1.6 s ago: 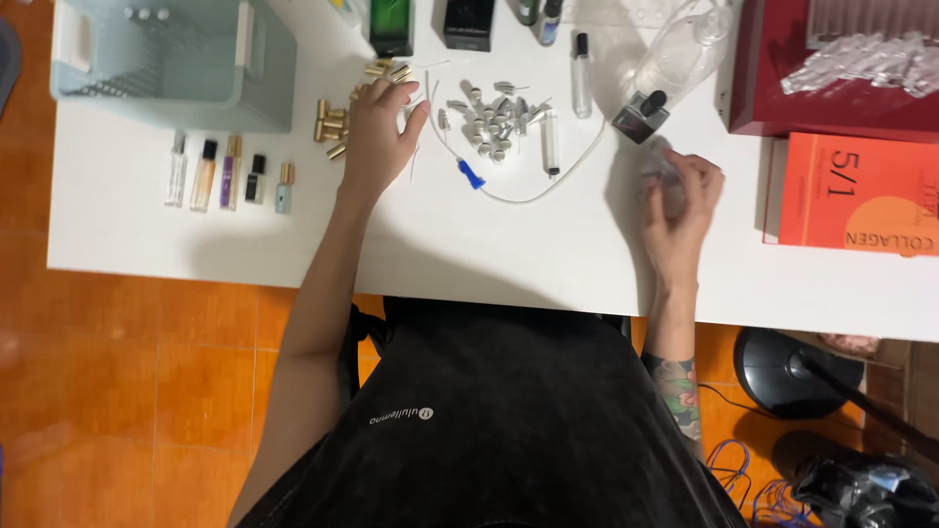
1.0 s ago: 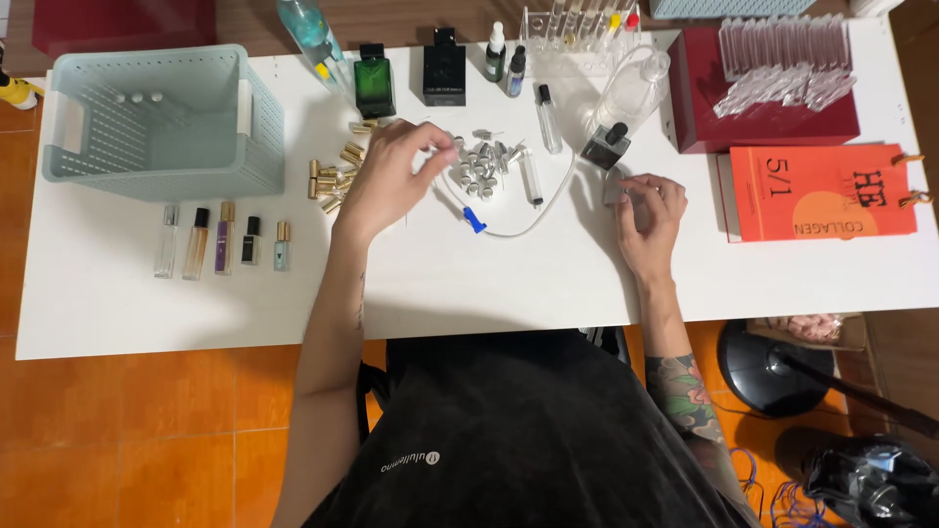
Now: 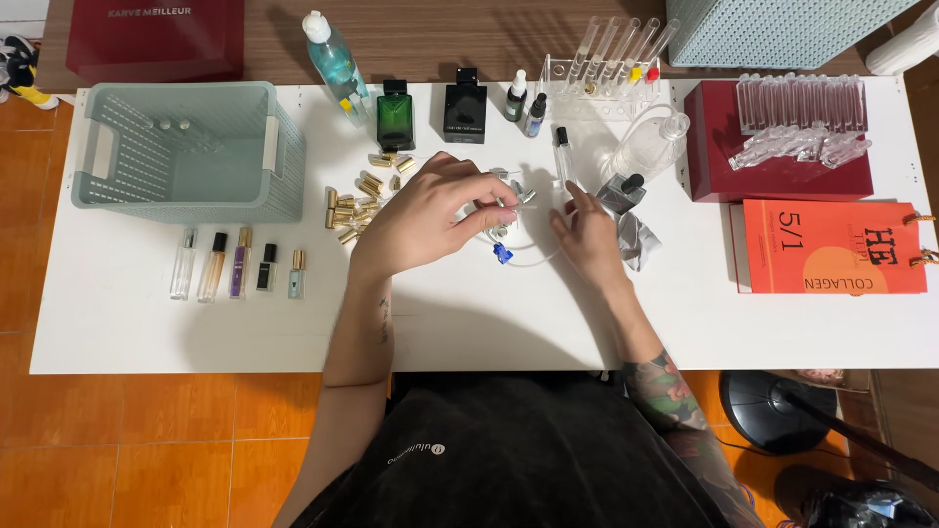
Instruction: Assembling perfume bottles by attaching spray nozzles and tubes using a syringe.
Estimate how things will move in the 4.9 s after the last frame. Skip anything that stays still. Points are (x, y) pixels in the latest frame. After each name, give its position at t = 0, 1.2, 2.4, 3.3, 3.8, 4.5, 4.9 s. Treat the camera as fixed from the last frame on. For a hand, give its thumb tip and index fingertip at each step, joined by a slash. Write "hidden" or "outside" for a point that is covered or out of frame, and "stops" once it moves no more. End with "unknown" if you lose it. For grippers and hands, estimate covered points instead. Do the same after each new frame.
clear plastic syringe with white plunger: hidden (597, 185) (585, 200) (590, 199) (589, 203) (592, 209) (596, 208)
clear flexible tube with blue connector: (502, 252) hidden hidden (464, 204) (464, 202) hidden hidden
left hand: (514, 219)/(508, 207) (494, 175)/(501, 183) (512, 185)/(516, 193) (504, 178)/(510, 187) (503, 176)/(509, 187) (500, 183)/(509, 192) (498, 183)/(505, 190)
right hand: (552, 217)/(571, 186) (590, 203)/(593, 169) (574, 213)/(580, 185) (578, 211)/(583, 186) (579, 213)/(586, 189) (580, 218)/(587, 194) (586, 213)/(592, 192)

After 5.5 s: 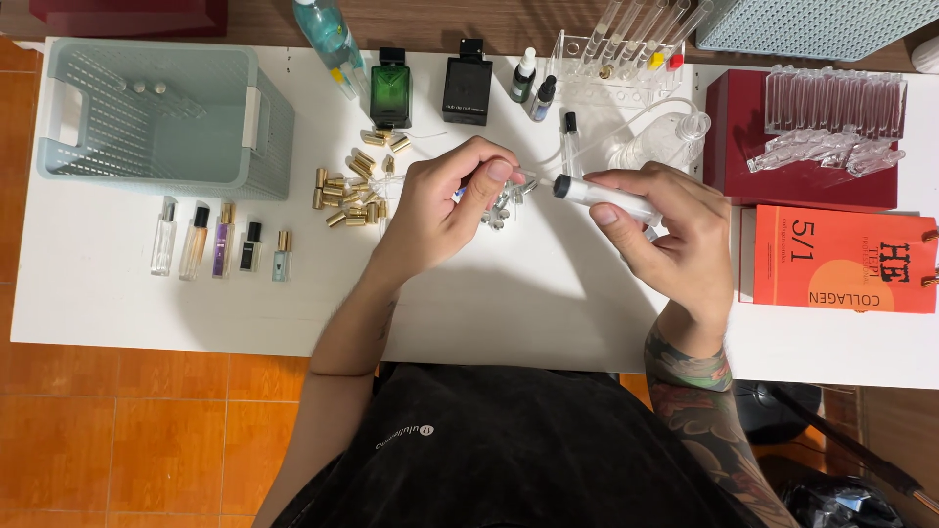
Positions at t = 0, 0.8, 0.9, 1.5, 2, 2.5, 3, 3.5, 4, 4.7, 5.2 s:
clear plastic syringe with white plunger: (606, 198) (597, 200) (597, 198) (602, 213) (640, 228) (644, 228) (564, 220) (514, 214) (494, 216) (479, 207) (477, 203)
clear flexible tube with blue connector: (461, 192) hidden hidden hidden (515, 223) (528, 213) (484, 134) stops
left hand: (506, 165)/(515, 177) (517, 174)/(521, 176) (517, 174)/(522, 172) (525, 188)/(530, 181) (496, 211)/(495, 226) (506, 221)/(523, 196) (535, 234)/(562, 188) (484, 198)/(528, 196) (454, 178)/(495, 197) (423, 144)/(462, 166) (419, 134)/(461, 157)
right hand: (593, 204)/(603, 177) (586, 209)/(593, 182) (581, 208)/(588, 182) (593, 219)/(600, 192) (634, 230)/(635, 211) (640, 231)/(636, 214) (568, 237)/(581, 190) (522, 246)/(521, 242) (502, 257)/(505, 245) (501, 264)/(511, 271) (502, 269)/(513, 276)

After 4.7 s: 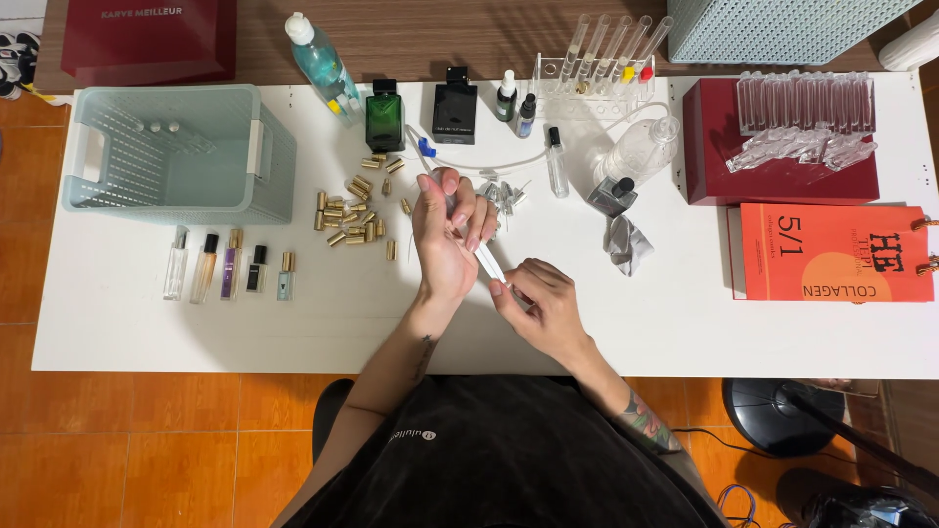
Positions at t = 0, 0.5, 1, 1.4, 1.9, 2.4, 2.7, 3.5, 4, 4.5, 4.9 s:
clear plastic syringe with white plunger: (469, 232) (467, 228) (475, 230) (568, 188) (691, 135) (679, 136) (680, 141) (676, 138) (676, 128) (685, 131) (695, 130)
clear flexible tube with blue connector: (425, 147) (425, 147) (425, 147) (491, 191) (587, 255) (599, 251) (588, 267) (558, 281) (566, 280) (553, 274) (531, 261)
left hand: (416, 179)/(452, 196) (412, 170)/(450, 188) (418, 168)/(456, 184) (486, 155)/(534, 152) (580, 244)/(601, 229) (586, 194)/(589, 179) (591, 196)/(594, 191) (599, 193)/(606, 199) (580, 181)/(605, 197) (575, 186)/(597, 170) (565, 190)/(566, 210)
right hand: (494, 284)/(503, 290) (495, 289)/(506, 295) (505, 288)/(516, 295) (614, 287)/(644, 240) (762, 120)/(713, 117) (719, 125)/(675, 133) (757, 108)/(676, 113) (776, 81)/(700, 122) (705, 109)/(667, 121) (716, 105)/(651, 117) (857, 124)/(706, 175)

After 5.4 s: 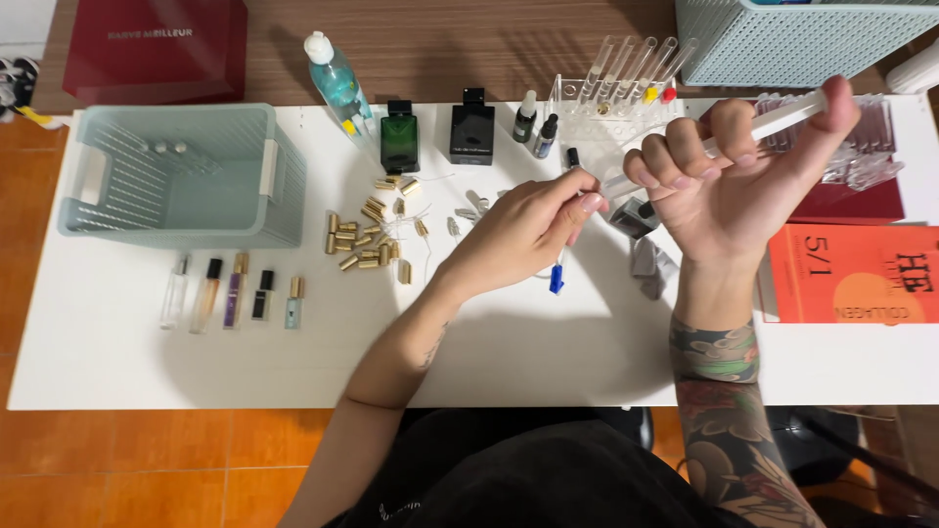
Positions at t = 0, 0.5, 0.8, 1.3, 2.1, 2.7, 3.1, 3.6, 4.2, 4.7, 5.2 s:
clear plastic syringe with white plunger: (714, 148) (720, 150) (721, 150) (796, 148) (592, 230) (613, 225) (614, 213) (619, 212) (618, 215) (840, 102) (754, 110)
clear flexible tube with blue connector: (556, 279) (568, 278) (579, 280) (570, 288) (545, 219) (562, 201) (561, 202) (572, 205) (567, 207) (548, 222) (536, 272)
left hand: (593, 200)/(593, 202) (604, 206)/(604, 205) (604, 207)/(610, 219) (564, 187)/(576, 200) (434, 112)/(458, 127) (548, 195)/(544, 189) (557, 202)/(559, 191) (548, 197)/(570, 194) (541, 199)/(565, 199) (543, 210)/(549, 202) (533, 261)/(535, 251)
right hand: (847, 107)/(742, 173) (852, 107)/(749, 175) (862, 104)/(757, 177) outside/(798, 148) (599, 236)/(554, 208) (580, 226)/(575, 203) (579, 216)/(584, 209) (569, 221)/(583, 206) (564, 226)/(586, 212) (921, 135)/(774, 135) (917, 84)/(827, 123)

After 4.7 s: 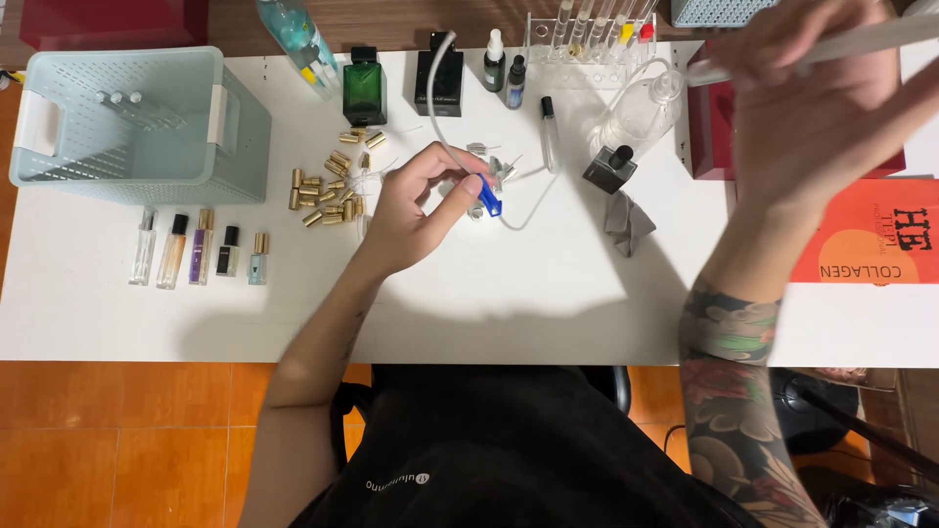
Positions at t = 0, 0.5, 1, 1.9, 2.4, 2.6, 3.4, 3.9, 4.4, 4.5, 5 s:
clear plastic syringe with white plunger: (814, 50) (736, 62) (730, 77) (731, 81) (856, 112) (896, 122) (836, 127) (605, 155) (716, 78) (691, 85) (662, 90)
clear flexible tube with blue connector: (489, 198) (492, 248) (461, 225) (450, 238) (462, 232) (463, 229) (459, 237) stops
small clear glass vial: hidden hidden hidden hidden hidden (867, 117) (789, 104) (536, 136) (534, 150) (539, 154) (546, 159)
left hand: (476, 185)/(483, 176) (482, 238)/(485, 228) (446, 212)/(422, 160) (441, 185)/(423, 142) (435, 163)/(422, 130) (436, 158)/(424, 125) (555, 175)/(568, 123) (528, 163)/(532, 95) (537, 172)/(535, 132) (542, 175)/(539, 137) (545, 182)/(540, 143)
right hand: (905, 91)/(740, 94) (931, 24)/(819, 76) (907, 20)/(810, 77) (886, 12)/(812, 77) (922, 79)/(916, 107) (860, 115)/(878, 107) (798, 120)/(820, 102) (544, 149)/(553, 101) (827, 53)/(747, 74) (870, 30)/(733, 97) (776, 22)/(706, 112)

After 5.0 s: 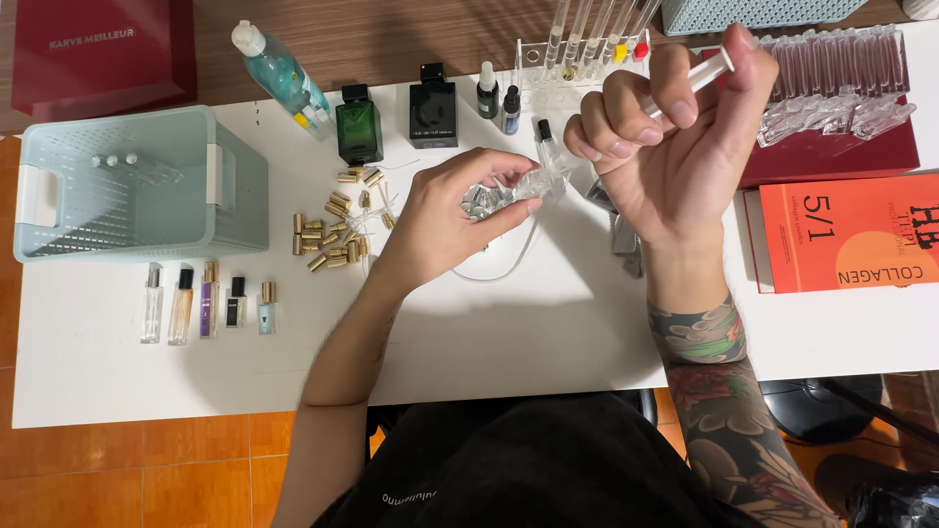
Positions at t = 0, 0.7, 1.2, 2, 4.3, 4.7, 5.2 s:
clear plastic syringe with white plunger: (643, 111) (619, 117) (602, 130) (588, 133) (707, 74) (641, 138) (587, 157)
clear flexible tube with blue connector: (453, 271) (453, 271) (453, 271) (453, 271) (439, 236) (455, 265) (445, 243)
left hand: (533, 207)/(526, 169) (534, 208)/(527, 169) (534, 211)/(526, 172) (532, 205)/(525, 165) (419, 179)/(410, 166) (440, 201)/(458, 199) (446, 171)/(476, 175)
right hand: (753, 38)/(688, 134) (700, 44)/(675, 130) (665, 59)/(645, 81) (653, 65)/(642, 85) (796, 56)/(807, 48) (648, 153)/(728, 111) (578, 171)/(590, 139)

